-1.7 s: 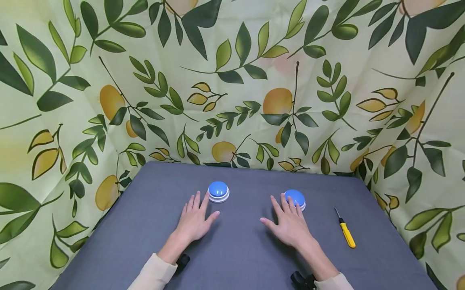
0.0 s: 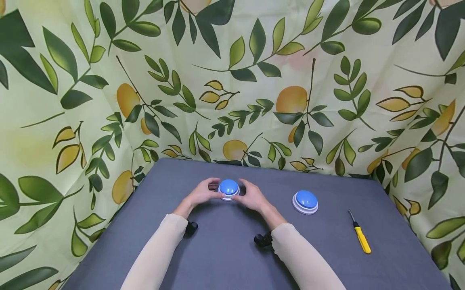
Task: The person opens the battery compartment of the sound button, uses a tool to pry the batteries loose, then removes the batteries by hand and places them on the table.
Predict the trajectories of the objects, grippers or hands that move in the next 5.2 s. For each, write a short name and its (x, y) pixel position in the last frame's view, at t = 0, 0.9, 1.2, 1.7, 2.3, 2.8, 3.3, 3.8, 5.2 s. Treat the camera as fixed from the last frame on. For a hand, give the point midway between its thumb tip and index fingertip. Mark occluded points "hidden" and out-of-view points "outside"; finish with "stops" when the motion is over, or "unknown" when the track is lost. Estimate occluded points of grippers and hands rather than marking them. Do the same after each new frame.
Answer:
blue and white sound button: (229, 188) (230, 188) (233, 187) (239, 189) (247, 198) (256, 203) (264, 204) (268, 201) (268, 194)
left hand: (224, 189) (227, 188) (230, 187) (237, 189) (244, 198) (253, 203) (260, 204) (264, 203) (262, 193)
right hand: (237, 189) (236, 189) (239, 187) (246, 189) (255, 198) (264, 204) (272, 204) (278, 200) (279, 195)

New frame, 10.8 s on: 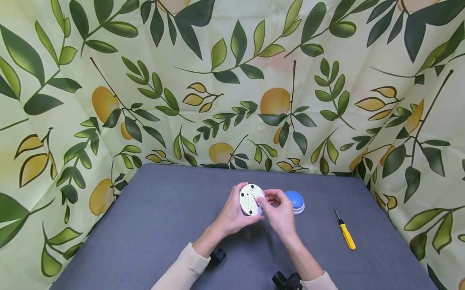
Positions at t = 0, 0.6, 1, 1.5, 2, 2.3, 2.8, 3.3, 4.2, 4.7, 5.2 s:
blue and white sound button: (252, 200) (249, 200) (246, 199) (244, 199) stops
left hand: (257, 201) (254, 201) (251, 201) stops
right hand: (263, 198) (270, 193) (271, 187) (266, 185) (260, 188) (259, 189) (259, 192) (261, 196) (265, 199) (276, 205) (295, 211)

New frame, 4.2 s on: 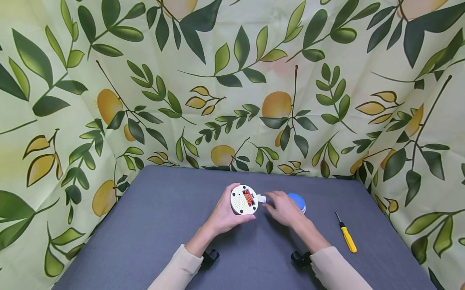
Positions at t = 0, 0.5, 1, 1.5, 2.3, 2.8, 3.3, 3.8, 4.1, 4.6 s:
yellow-handled screwdriver: (346, 233) (346, 233) (346, 233) (345, 232) (343, 231) (345, 231) (345, 223) (344, 217) (338, 216) (326, 209)
right hand: (266, 202) (277, 208) (297, 213) (320, 217) (343, 232) (351, 238) (353, 225) (348, 216) (342, 213) (328, 207)

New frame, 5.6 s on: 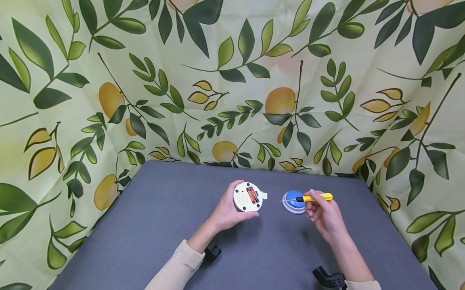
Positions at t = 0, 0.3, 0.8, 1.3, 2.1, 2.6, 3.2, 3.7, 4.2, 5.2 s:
yellow-handled screwdriver: (307, 198) (301, 197) (290, 196) (285, 197) (284, 198) (284, 198) (283, 193) (278, 189) (276, 188) (275, 186)
right hand: (313, 196) (306, 195) (294, 193) (289, 194) (286, 197) (287, 198) (287, 191) (283, 187) (280, 185) (279, 184)

